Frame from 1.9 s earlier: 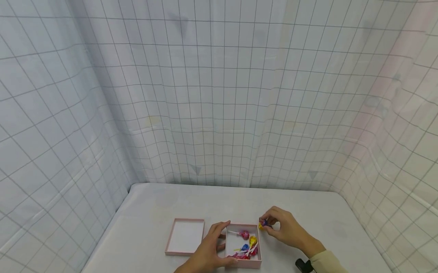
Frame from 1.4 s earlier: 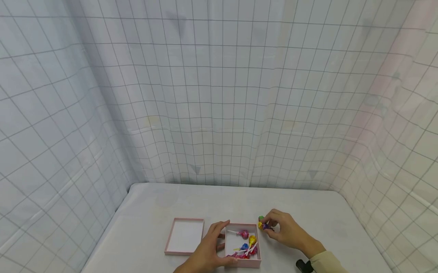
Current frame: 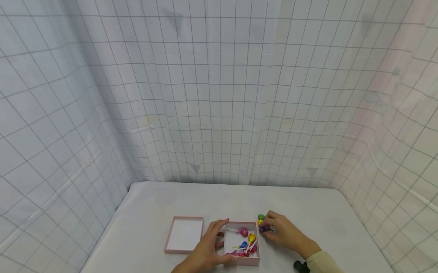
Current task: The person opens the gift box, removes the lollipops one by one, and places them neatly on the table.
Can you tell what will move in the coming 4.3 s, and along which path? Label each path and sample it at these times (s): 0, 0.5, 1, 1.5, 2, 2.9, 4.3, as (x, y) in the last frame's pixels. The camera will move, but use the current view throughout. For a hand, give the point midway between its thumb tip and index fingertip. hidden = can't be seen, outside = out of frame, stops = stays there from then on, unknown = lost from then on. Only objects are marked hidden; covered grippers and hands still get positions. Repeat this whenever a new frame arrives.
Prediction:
right hand: (254, 231) (254, 232) (254, 231) (245, 229) (234, 240) (229, 247) (232, 239)

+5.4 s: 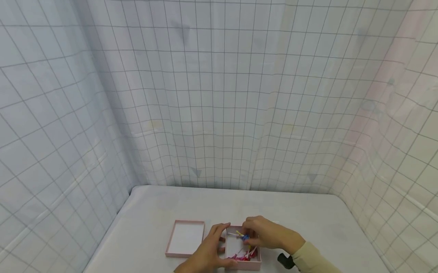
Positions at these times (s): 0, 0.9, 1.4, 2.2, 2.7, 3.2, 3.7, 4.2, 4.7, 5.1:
blue lollipop: (245, 237) (248, 234) (252, 231) (264, 230) (266, 233) (267, 237) (266, 239) (266, 241) stops
right hand: (236, 240) (238, 236) (240, 232) (252, 232) (256, 234) (257, 238) (256, 241) stops

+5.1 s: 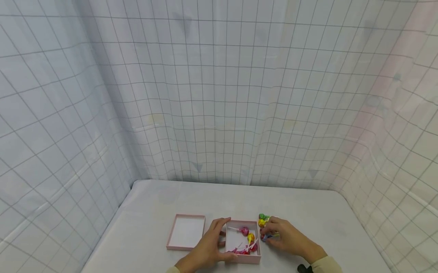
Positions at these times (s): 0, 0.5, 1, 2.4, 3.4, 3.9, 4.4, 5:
red-pink lollipop: (232, 251) (232, 251) (232, 251) hidden (234, 246) (241, 236) (245, 234) (252, 236)
right hand: (257, 238) (254, 232) (239, 233) (224, 251) (227, 247) (234, 237) (238, 236) (243, 237)

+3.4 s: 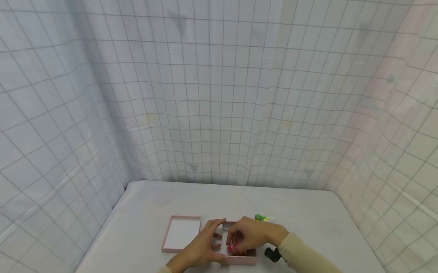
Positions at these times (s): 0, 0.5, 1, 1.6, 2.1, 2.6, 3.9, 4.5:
red-pink lollipop: (231, 247) (238, 237) (242, 236) (249, 237) (254, 239) (258, 240) (265, 245) (263, 246)
right hand: (224, 248) (231, 238) (235, 237) (240, 238) (246, 240) (251, 241) (256, 246) (255, 247)

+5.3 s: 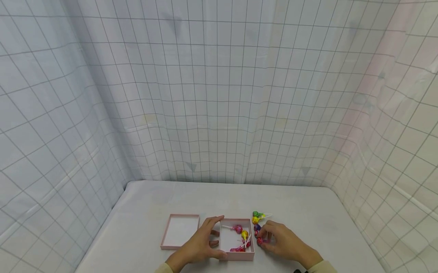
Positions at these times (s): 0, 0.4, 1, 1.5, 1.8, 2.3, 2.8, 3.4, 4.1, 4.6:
right hand: (252, 242) (252, 239) (248, 231) (239, 227) (231, 228) (226, 231) (224, 237) (224, 245) (224, 243) (226, 237)

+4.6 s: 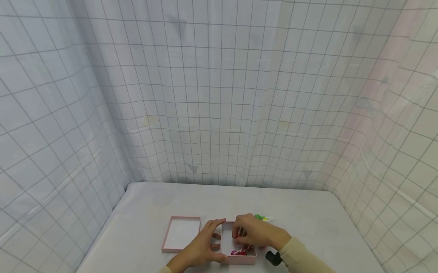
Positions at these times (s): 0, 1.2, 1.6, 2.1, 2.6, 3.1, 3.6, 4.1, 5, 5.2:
pink lollipop with white stick: (240, 234) (246, 228) (252, 223) (262, 220) (271, 216) (274, 214) (277, 216) stops
right hand: (228, 239) (237, 230) (243, 225) (252, 221) (261, 216) (265, 214) stops

